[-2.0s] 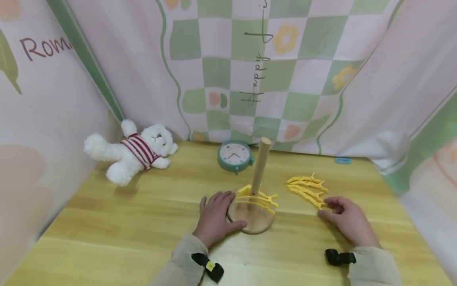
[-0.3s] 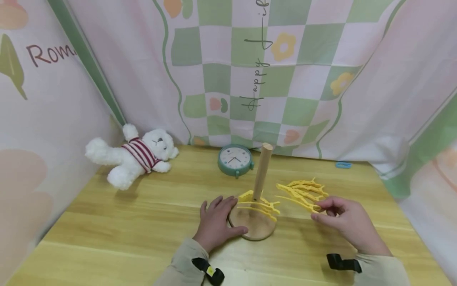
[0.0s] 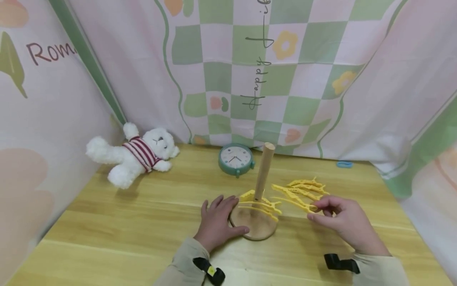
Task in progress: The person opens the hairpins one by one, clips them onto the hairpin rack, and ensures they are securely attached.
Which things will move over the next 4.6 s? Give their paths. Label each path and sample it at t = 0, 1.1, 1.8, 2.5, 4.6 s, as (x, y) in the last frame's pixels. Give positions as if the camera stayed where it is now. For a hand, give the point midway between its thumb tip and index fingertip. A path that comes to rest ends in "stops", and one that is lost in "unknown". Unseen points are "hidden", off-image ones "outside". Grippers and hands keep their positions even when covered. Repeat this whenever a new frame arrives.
yellow hair clip: (294, 199) (274, 200) (266, 199) stops
right hand: (319, 212) (297, 211) (290, 208) (291, 206) (328, 196)

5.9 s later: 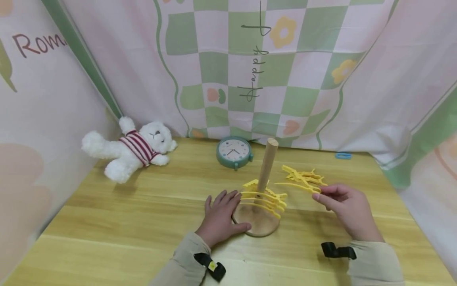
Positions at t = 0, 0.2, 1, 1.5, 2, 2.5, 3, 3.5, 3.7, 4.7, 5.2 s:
yellow hair clip: (301, 180) (299, 179) (284, 183) (275, 183) (273, 182) (271, 183) stops
right hand: (326, 193) (324, 193) (307, 196) (302, 197) (298, 196) (296, 196) (298, 195) (298, 194) (298, 194) (316, 184) (330, 176)

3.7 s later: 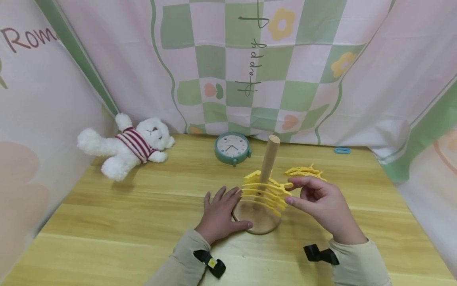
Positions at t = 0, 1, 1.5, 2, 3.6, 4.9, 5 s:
yellow hair clip: (306, 173) (306, 173) (306, 173) (306, 173) (306, 178) (312, 173) (316, 169)
right hand: (297, 190) (315, 180) (329, 172) (334, 175) (331, 181) (336, 182) (338, 182)

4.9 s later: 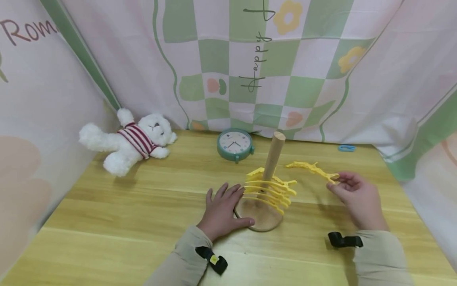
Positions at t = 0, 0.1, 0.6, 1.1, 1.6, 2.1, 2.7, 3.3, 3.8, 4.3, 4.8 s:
yellow hair clip: (317, 171) (321, 167) (312, 169) (300, 175) (285, 175) (278, 173) stops
right hand: (340, 181) (343, 180) (340, 184) (331, 190) (313, 190) (305, 187) (303, 186) (305, 183) (317, 179) (328, 173) (325, 176)

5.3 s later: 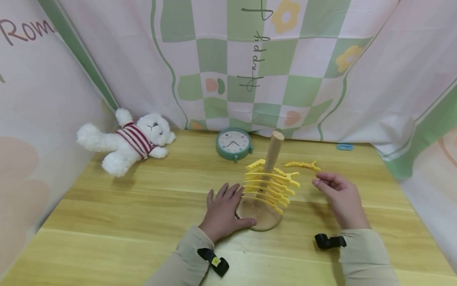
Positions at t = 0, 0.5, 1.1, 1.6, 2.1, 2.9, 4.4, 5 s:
yellow hair clip: (302, 164) (302, 164) (303, 165) (301, 167) (301, 168) (313, 153) (288, 159) (276, 161)
right hand: (322, 179) (328, 177) (328, 164) (322, 167) (323, 166) (336, 157) (321, 165) (305, 169)

